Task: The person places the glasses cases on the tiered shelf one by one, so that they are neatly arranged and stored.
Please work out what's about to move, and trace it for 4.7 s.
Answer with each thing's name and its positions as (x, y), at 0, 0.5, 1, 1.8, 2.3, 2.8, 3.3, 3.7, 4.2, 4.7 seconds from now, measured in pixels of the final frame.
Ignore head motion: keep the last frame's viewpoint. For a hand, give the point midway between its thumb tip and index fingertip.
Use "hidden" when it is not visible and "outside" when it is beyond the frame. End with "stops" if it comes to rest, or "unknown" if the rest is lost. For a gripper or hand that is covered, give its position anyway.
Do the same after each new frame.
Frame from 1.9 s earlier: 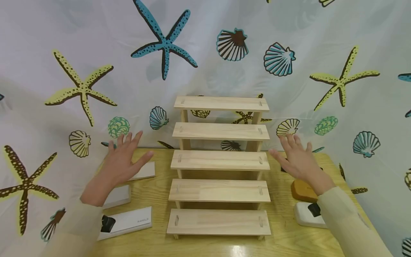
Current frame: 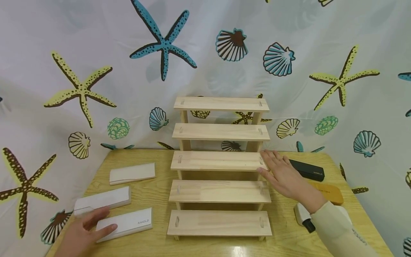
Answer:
white rectangular glasses case with small logo: (125, 223) (124, 223) (123, 224) (121, 200) (127, 167) (146, 145) (170, 126) (194, 113) (215, 106) (232, 101)
left hand: (113, 205) (116, 212) (115, 215) (111, 196) (114, 168) (131, 149) (153, 130) (173, 118) (193, 110) (209, 105)

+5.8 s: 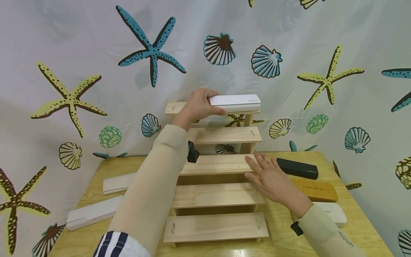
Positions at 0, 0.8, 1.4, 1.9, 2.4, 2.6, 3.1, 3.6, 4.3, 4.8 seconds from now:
left hand: (212, 108) (210, 105) (183, 100) (151, 117) (123, 147) (112, 158) (93, 178) (82, 193) (85, 201) (87, 207)

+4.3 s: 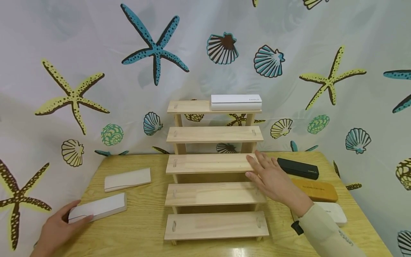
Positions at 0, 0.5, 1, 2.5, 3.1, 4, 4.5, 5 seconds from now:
white boxy glasses case with stepped flap: (98, 208) (99, 210) (101, 211) (125, 139) (144, 121) (165, 107) (173, 105) (182, 103)
left hand: (87, 198) (89, 204) (90, 205) (110, 142) (130, 125) (149, 110) (156, 107) (162, 104)

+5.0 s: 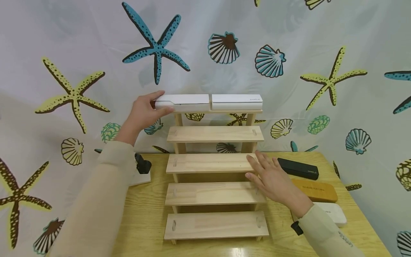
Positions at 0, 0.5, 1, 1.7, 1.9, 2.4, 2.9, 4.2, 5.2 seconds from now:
off-white glasses case with wavy flap: (139, 179) (139, 179) (139, 179) (139, 179) (139, 179) (139, 179) (139, 179) (133, 179) (120, 164)
left hand: (162, 103) (166, 102) (169, 102) (148, 106) (139, 117) (125, 148) (117, 166) (117, 182) (110, 169)

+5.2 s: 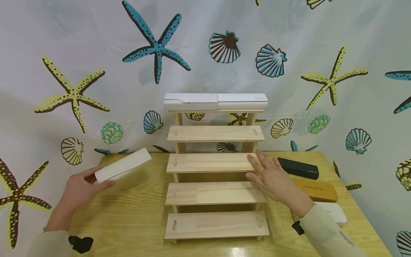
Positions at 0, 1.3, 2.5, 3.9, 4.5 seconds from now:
off-white glasses case with wavy flap: (123, 166) (151, 138) (188, 130) stops
left hand: (110, 168) (130, 141) (165, 132) (169, 130) (160, 131)

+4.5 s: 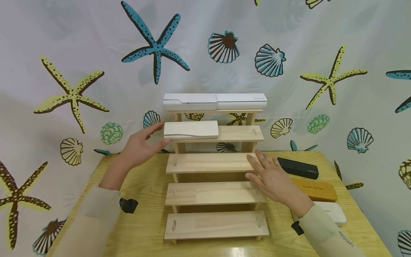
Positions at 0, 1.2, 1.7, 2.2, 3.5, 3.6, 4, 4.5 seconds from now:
pale gray rounded glasses case with lettering: (331, 212) (331, 212) (331, 212) (331, 212) (331, 212) (315, 213) (315, 214) (316, 217)

